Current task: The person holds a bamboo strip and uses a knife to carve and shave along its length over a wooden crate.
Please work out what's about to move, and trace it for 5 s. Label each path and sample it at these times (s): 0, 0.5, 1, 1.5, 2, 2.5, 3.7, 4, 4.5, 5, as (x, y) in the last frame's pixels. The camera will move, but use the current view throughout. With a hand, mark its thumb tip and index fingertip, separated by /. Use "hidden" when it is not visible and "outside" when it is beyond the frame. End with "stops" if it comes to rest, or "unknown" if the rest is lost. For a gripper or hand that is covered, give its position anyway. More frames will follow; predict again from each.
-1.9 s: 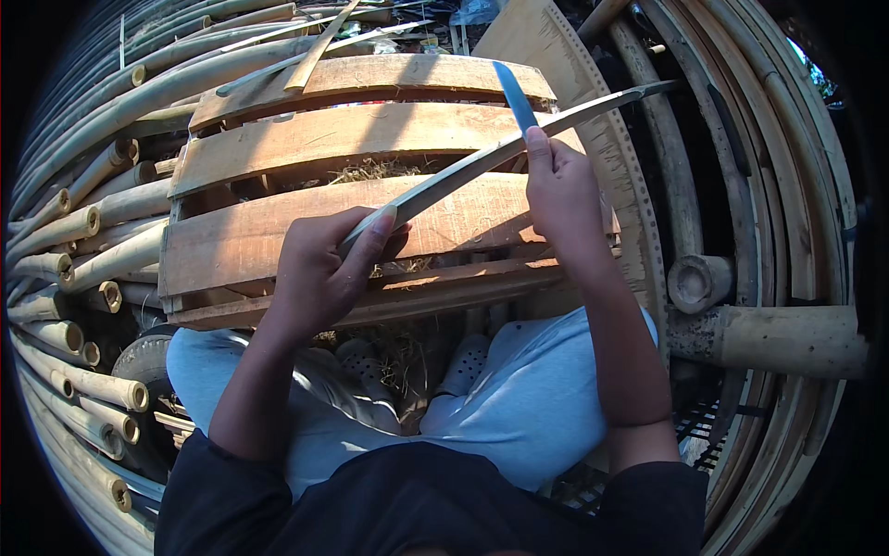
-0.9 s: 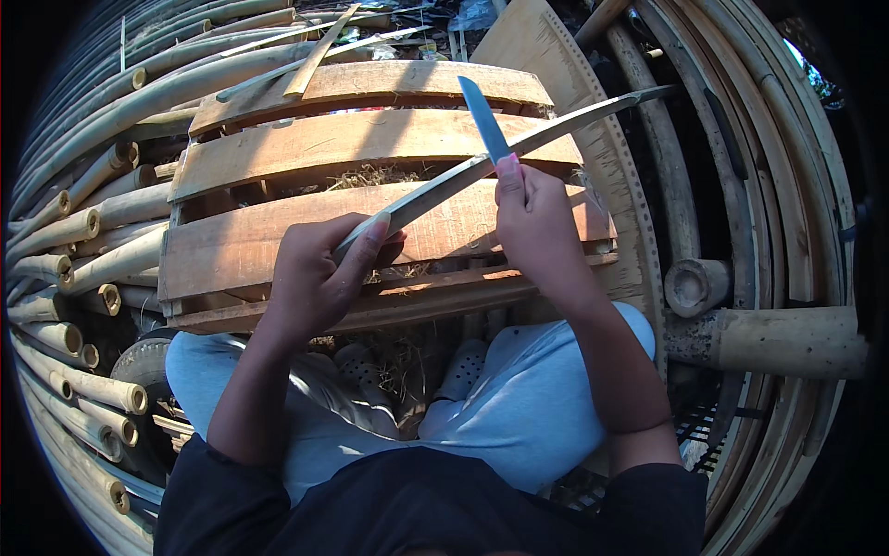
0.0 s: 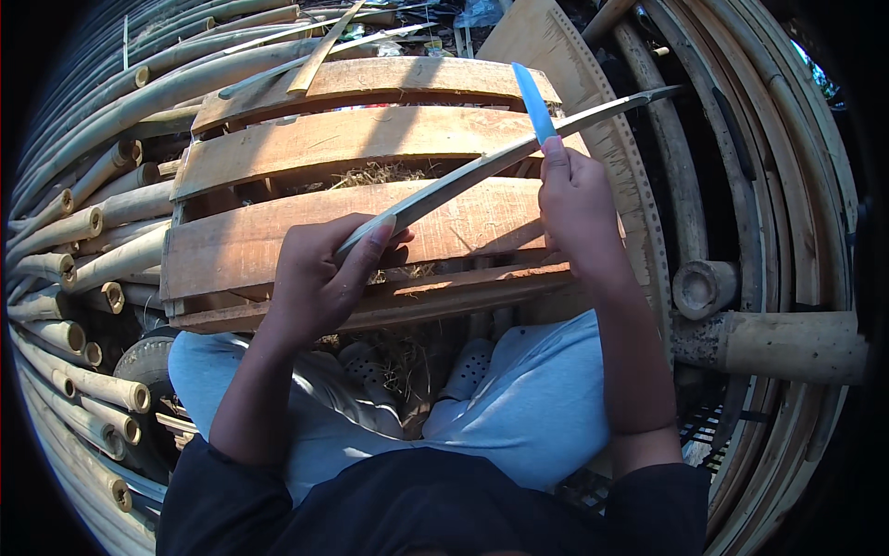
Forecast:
knife with pink handle: (546, 133) (545, 134) (529, 142) (496, 164) (492, 172) (483, 165) (572, 127) (526, 152) (491, 172) (491, 189)
right hand: (549, 139)/(541, 189) (543, 138)/(531, 183) (522, 147)/(516, 194) (504, 171)/(504, 211) (484, 181)/(489, 218) (483, 173)/(484, 213) (545, 139)/(531, 181) (525, 153)/(521, 199) (495, 174)/(503, 219) (496, 179)/(493, 215)

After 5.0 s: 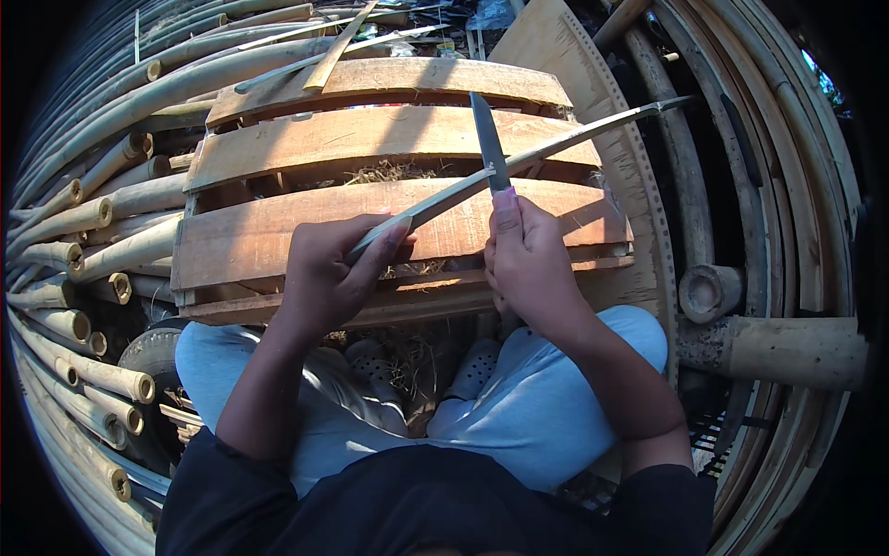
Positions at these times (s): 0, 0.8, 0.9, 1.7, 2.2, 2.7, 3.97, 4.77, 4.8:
long bamboo strip: (514, 164) (508, 163) (500, 156) (513, 164) (522, 163) (518, 168) (518, 168) (545, 140) (543, 139)
knife with pink handle: (500, 185) (492, 185) (604, 127) (566, 152) (509, 171) (475, 189) (455, 194) (543, 131) (539, 130)
right hand: (505, 174)/(502, 211) (530, 153)/(516, 195) (603, 131)/(577, 162) (546, 161)/(529, 200) (500, 183)/(493, 224) (522, 169)/(512, 208) (458, 198)/(454, 238) (511, 133)/(528, 179) (508, 131)/(527, 178)

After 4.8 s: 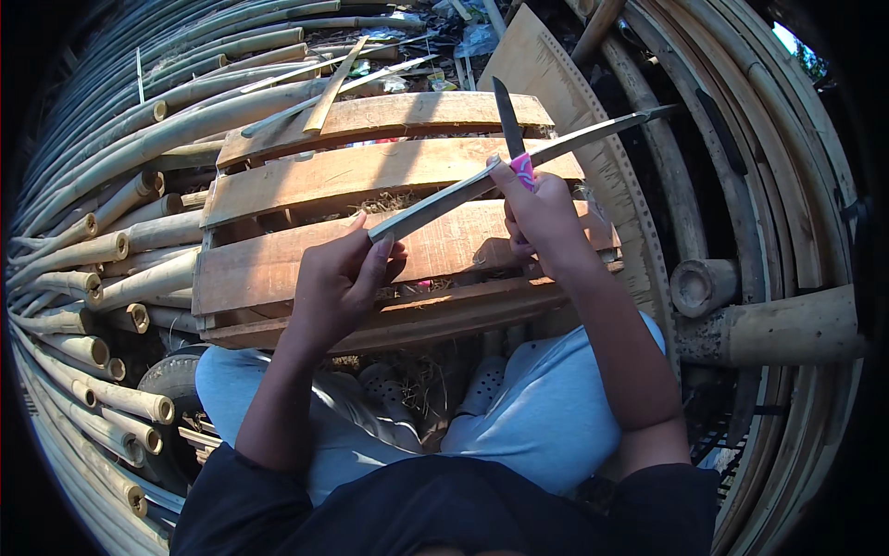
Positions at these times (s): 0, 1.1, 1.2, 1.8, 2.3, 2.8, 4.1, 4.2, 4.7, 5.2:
long bamboo strip: (521, 164) (526, 171) (521, 166) (514, 168) (510, 168) (502, 173) (513, 180) (522, 182) stops
knife with pink handle: (518, 156) (472, 205) (475, 194) (537, 160) (540, 156) (518, 166) (478, 205) (419, 252) (481, 184) (464, 187)
thin bamboo shaving: hidden hidden hidden hidden hidden hidden hidden (385, 319) (385, 319) (351, 308)
left hand: (387, 241)/(397, 249) (391, 254)/(395, 255) (392, 253)/(400, 249) (390, 246)/(402, 243) (387, 246)/(400, 239) (391, 251)/(404, 243) (401, 266)/(408, 251) (406, 269)/(410, 254) (407, 267)/(411, 246) (391, 260)/(394, 252)
right hand: (490, 160)/(511, 201) (467, 217)/(479, 264) (479, 199)/(492, 237) (489, 189)/(486, 234) (527, 161)/(516, 200) (463, 210)/(467, 254) (464, 214)/(462, 254) (408, 268)/(418, 302) (452, 214)/(482, 190) (442, 227)/(466, 202)

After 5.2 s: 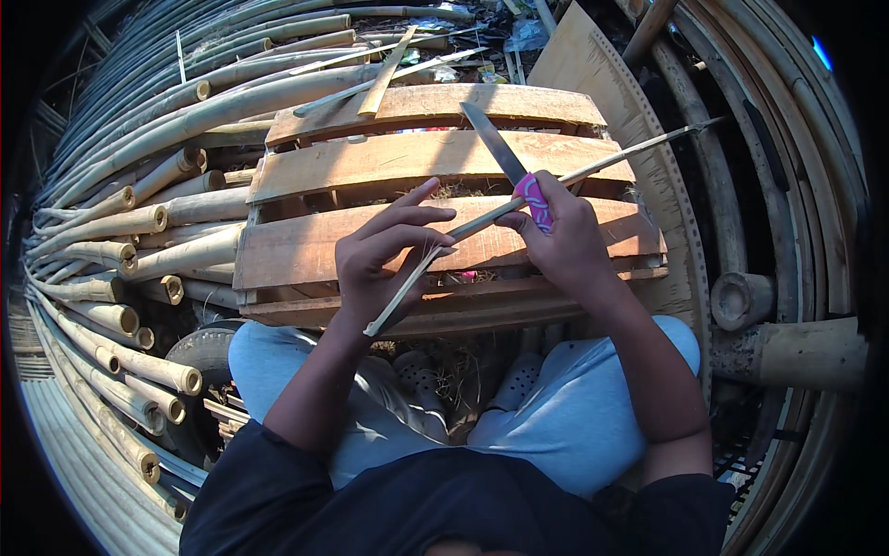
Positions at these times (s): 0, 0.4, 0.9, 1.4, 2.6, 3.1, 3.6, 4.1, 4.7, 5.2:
long bamboo strip: (579, 175) (572, 180) (569, 179) (572, 176) (581, 175) (567, 165) (566, 154) (563, 152) stops
knife with pink handle: (522, 179) (516, 182) (515, 180) (520, 180) (581, 150) (562, 144) (562, 152) (549, 155) (525, 181) (525, 182)
thin bamboo shaving: (403, 291) (352, 259) (417, 55) hidden hidden hidden hidden hidden hidden hidden
left hand: (445, 246)/(451, 238) (420, 247)/(424, 251) (376, 208)/(343, 138) (435, 268)/(450, 229) (458, 245)/(463, 230) (448, 243)/(452, 238) (454, 242)/(453, 227) (458, 237)/(452, 230) (461, 238)/(455, 232) (452, 236)/(447, 231)
right hand: (498, 218)/(523, 195) (504, 220)/(516, 197) (503, 217)/(513, 203) (499, 217)/(515, 199) (587, 161)/(584, 167) (568, 154)/(562, 156) (565, 153)/(567, 146) (541, 156)/(552, 171) (522, 179)/(533, 188) (524, 180)/(535, 192)

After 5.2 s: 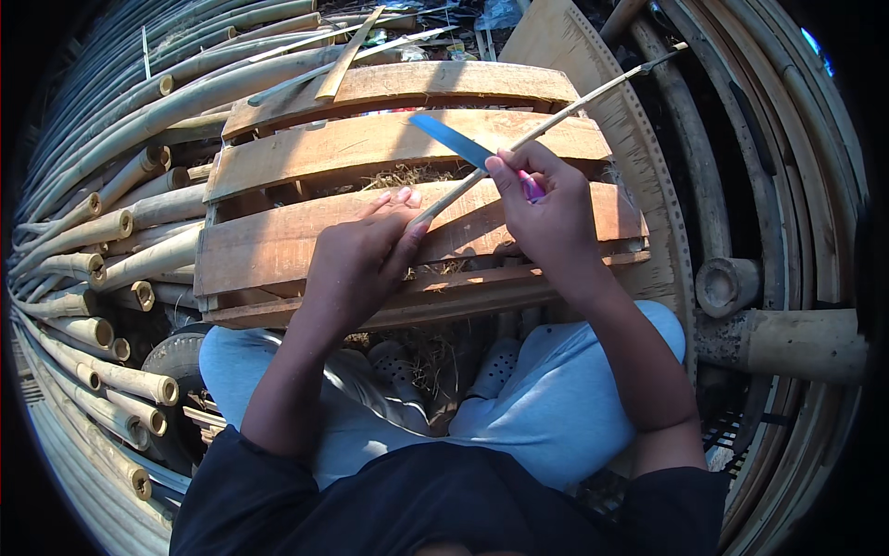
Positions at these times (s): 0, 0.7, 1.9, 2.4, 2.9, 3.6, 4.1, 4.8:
long bamboo strip: (533, 135) (532, 130) (515, 134) (529, 125) stops
knife with pink handle: (496, 164) (492, 161) (522, 133) (529, 124) (564, 100) (554, 102) (548, 105) (547, 104)
left hand: (417, 225)/(412, 220) (420, 220)/(412, 220) (409, 223)/(407, 221) (401, 211)/(404, 220) (392, 217)/(393, 232) (387, 216)/(393, 227) (382, 215)/(389, 224) (378, 215)/(387, 231)
right hand: (495, 162)/(507, 174) (489, 162)/(502, 168) (524, 132)/(538, 162) (529, 121)/(539, 153) (559, 102)/(564, 139) (555, 101)/(559, 147) (550, 105)/(552, 145) (552, 104)/(552, 144)

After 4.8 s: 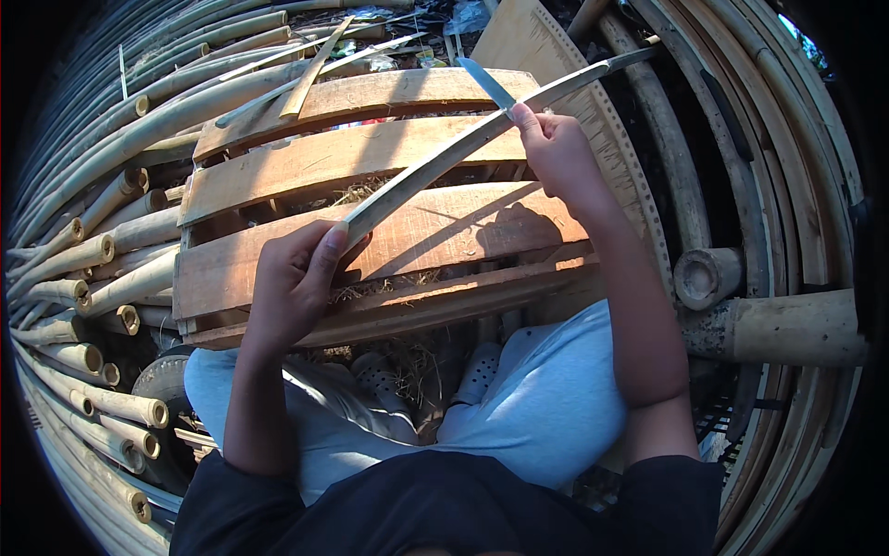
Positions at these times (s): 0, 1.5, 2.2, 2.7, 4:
knife with pink handle: (511, 107) (541, 102) (538, 99) (512, 124) (506, 130)
left hand: (344, 231)/(355, 246) (348, 228)/(358, 237) (343, 228)/(352, 236) (341, 225)/(349, 224) (371, 240)/(369, 226)
right hand: (516, 106)/(518, 147) (534, 109)/(534, 143) (538, 106)/(535, 143) (521, 123)/(521, 155) (506, 131)/(515, 158)

